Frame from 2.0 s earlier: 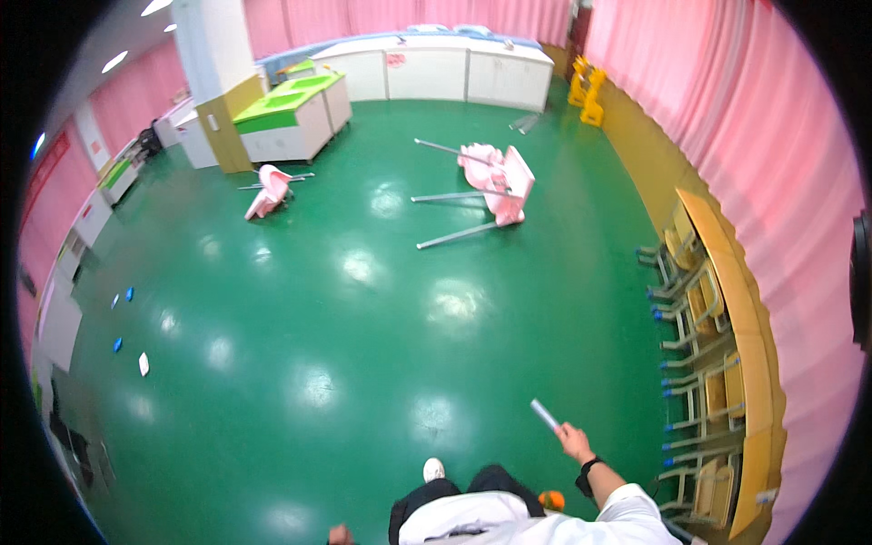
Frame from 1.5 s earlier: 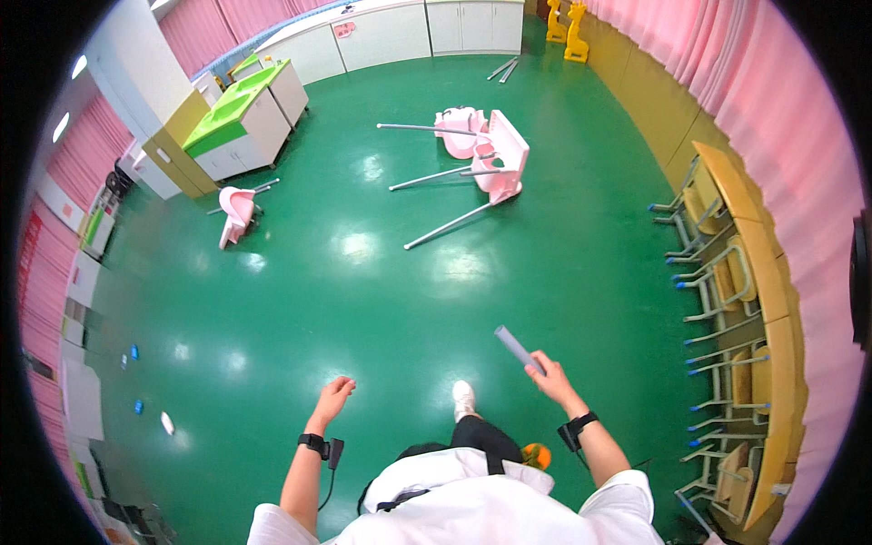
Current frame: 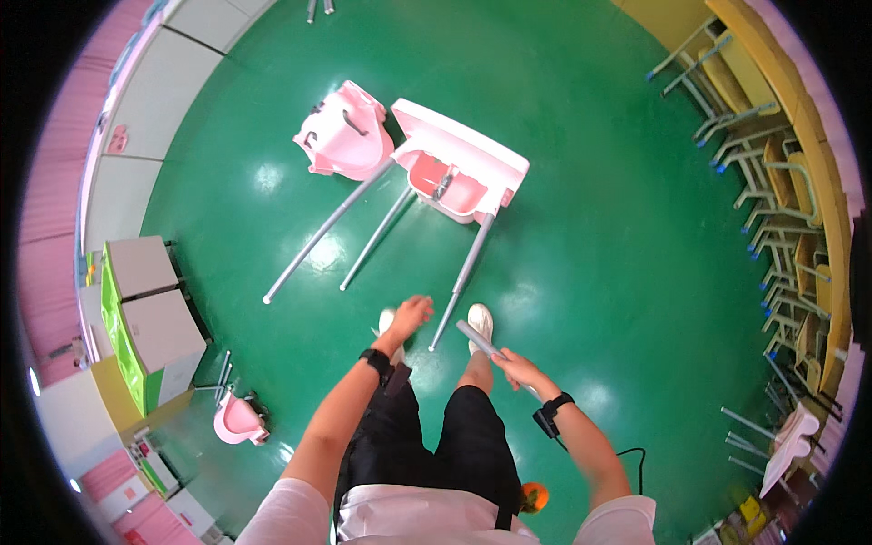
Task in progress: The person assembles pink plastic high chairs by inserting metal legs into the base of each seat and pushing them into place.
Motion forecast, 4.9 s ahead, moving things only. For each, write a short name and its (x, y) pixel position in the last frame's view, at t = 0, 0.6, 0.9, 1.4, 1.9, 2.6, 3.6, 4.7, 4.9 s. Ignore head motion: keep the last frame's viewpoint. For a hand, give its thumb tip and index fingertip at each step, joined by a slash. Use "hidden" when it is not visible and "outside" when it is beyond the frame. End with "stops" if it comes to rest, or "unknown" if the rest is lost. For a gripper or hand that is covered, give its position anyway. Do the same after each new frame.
short gray metal leg tube: (499, 358) (469, 338) (464, 331) (481, 323) (480, 329) (458, 335) (445, 317) (456, 310) (458, 309)
pink high chair with tray and legs: (452, 170) (452, 170) (452, 170) (452, 170) (452, 170) (454, 165) (460, 154) (468, 160) (469, 160)
left hand: (430, 299)/(434, 304) (481, 277)/(473, 277) (479, 274)/(471, 271) (481, 274)/(472, 273) (464, 298)/(461, 295) (461, 294)/(463, 280) (458, 276)/(462, 258) (460, 271)/(469, 254) (459, 271)/(468, 254)
right hand: (494, 356)/(496, 360) (465, 351)/(461, 358) (460, 346)/(456, 354) (479, 337)/(475, 352) (478, 344)/(475, 359) (456, 345)/(451, 352) (431, 327)/(432, 328) (435, 322)/(439, 325) (437, 321)/(441, 325)

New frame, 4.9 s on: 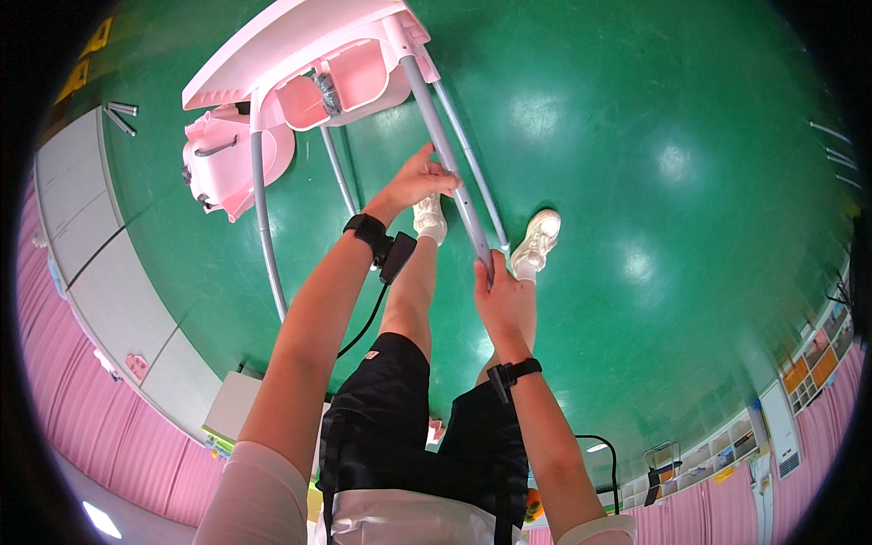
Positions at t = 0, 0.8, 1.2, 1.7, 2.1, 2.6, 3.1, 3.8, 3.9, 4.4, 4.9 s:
short gray metal leg tube: (486, 266) (487, 264) (484, 262) (486, 254) (475, 232) (465, 279) (465, 279) (489, 340) (464, 362) hidden hidden
pink high chair with tray and legs: (324, 74) (327, 73) (325, 72) (332, 77) (307, 66) (287, 89) (287, 89) (312, 97) (273, 133) (369, 148) (411, 169)
left hand: (457, 182)/(450, 152) (456, 180)/(449, 150) (458, 176)/(450, 146) (442, 130)/(444, 133) (442, 118)/(437, 117) (318, 181)/(315, 176) (240, 109)/(260, 115) (247, 147)/(258, 142) (226, 199)/(243, 172) (291, 288)/(276, 230) (332, 252)/(329, 241)
right hand: (483, 262)/(491, 258) (480, 262)/(488, 253) (479, 261)/(486, 254) (479, 249)/(488, 245) (474, 234)/(485, 229) (516, 196)/(528, 189) (500, 0)/(504, 26) (563, 61)/(555, 59) (574, 95)/(545, 81) (604, 279)/(622, 194) (528, 248)/(535, 226)

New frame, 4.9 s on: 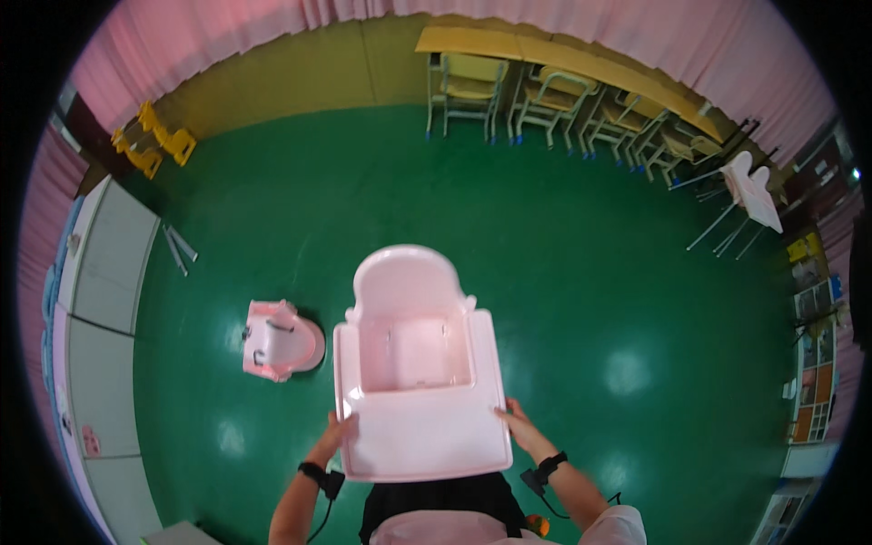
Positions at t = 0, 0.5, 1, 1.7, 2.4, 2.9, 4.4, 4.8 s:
pink high chair with tray and legs: (417, 371) (429, 407) (443, 396) (412, 316) (377, 160) (386, 134) (424, 138) (416, 125)
left hand: (347, 430)/(342, 427) (374, 459)/(362, 453) (376, 394)/(377, 395) (347, 298)/(346, 299) (323, 154)/(324, 165) (336, 134)/(336, 144) (389, 142)/(382, 154) (351, 178)/(352, 187)
right hand: (491, 415)/(495, 407) (498, 439)/(508, 427) (512, 387)/(517, 386) (479, 295)/(485, 289) (442, 154)/(442, 157) (436, 140)/(439, 142) (475, 143)/(481, 147) (428, 130)/(426, 137)

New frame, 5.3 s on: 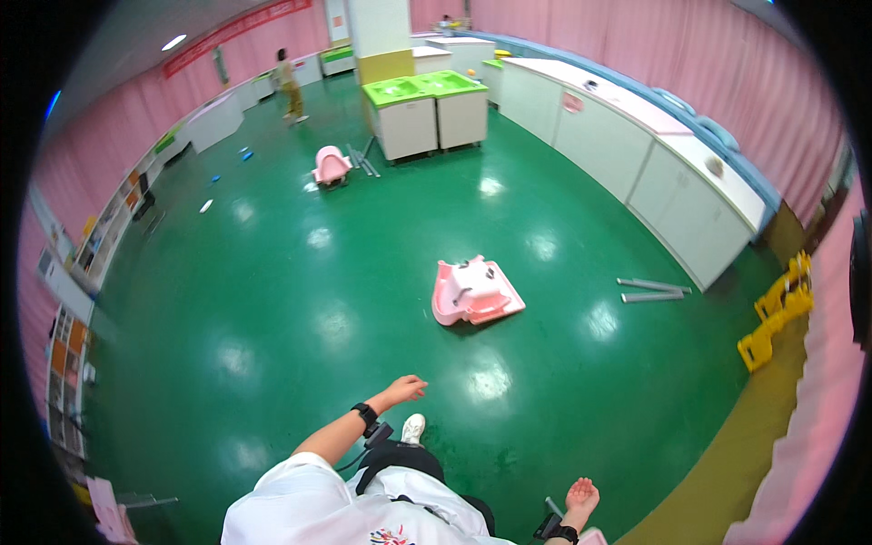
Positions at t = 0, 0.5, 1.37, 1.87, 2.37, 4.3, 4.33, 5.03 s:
pink high chair seat with tray: (331, 166) (331, 166) (331, 166) (331, 166) (331, 166) (331, 166) (331, 166) (356, 178)
left hand: (421, 386)/(420, 390) (356, 354)/(360, 361) (330, 417)/(334, 423) (325, 256)/(328, 261) (288, 284)/(291, 291) (297, 151)/(298, 155) (299, 150)/(299, 154) (320, 132)/(319, 136)
right hand: (592, 485)/(590, 481) (574, 405)/(570, 402) (497, 297)/(500, 300) (477, 310)/(482, 314) (416, 213)/(418, 217) (346, 189)/(347, 193) (347, 191)/(349, 195) (346, 208)/(354, 212)

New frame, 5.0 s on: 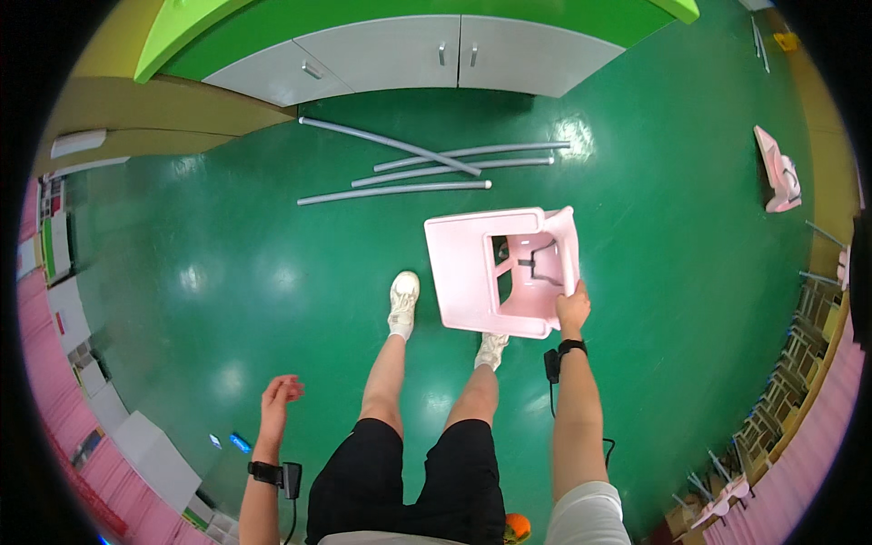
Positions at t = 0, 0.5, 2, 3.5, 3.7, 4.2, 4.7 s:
pink high chair seat with tray: (504, 271) (480, 285) (315, 361) (286, 342) (277, 369) (286, 378) (256, 376)
long gray metal leg tube: (390, 142) (390, 142) (390, 142) (390, 142) (381, 168) (362, 179) (308, 207)
left hand: (285, 387)/(294, 385) (355, 355)/(370, 354) (360, 476)/(352, 438) (279, 397)/(276, 390) (276, 418)/(271, 413) (280, 431)/(274, 421) (255, 432)/(247, 416)
right hand: (560, 300)/(577, 285) (499, 349)/(534, 317) (325, 296)/(344, 295) (474, 226)/(479, 213) (487, 203)/(497, 186) (474, 231)/(477, 220) (368, 194)/(376, 172)

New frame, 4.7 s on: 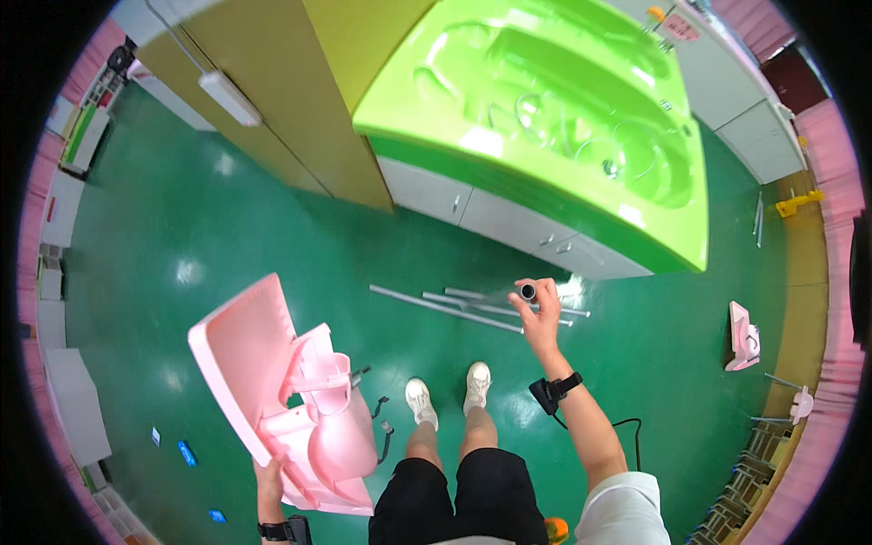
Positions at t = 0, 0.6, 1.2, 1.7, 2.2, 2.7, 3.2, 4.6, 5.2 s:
pink high chair seat with tray: (293, 402) (328, 437) (397, 484) (376, 510) outside outside outside outside outside
long gray metal leg tube: (499, 296) (634, 481) (656, 457) (591, 464) (586, 467) (661, 454) outside outside outside
left hand: (281, 455)/(269, 435) (313, 457)/(301, 420) (345, 514)/(342, 481) (331, 538)/(328, 510) outside outside outside outside outside
right hand: (511, 299)/(520, 287) (593, 423)/(599, 398) (715, 382)/(717, 367) (631, 378)/(633, 369) (596, 426)/(567, 424) (665, 441)/(658, 420) outside/(604, 539) outside outside

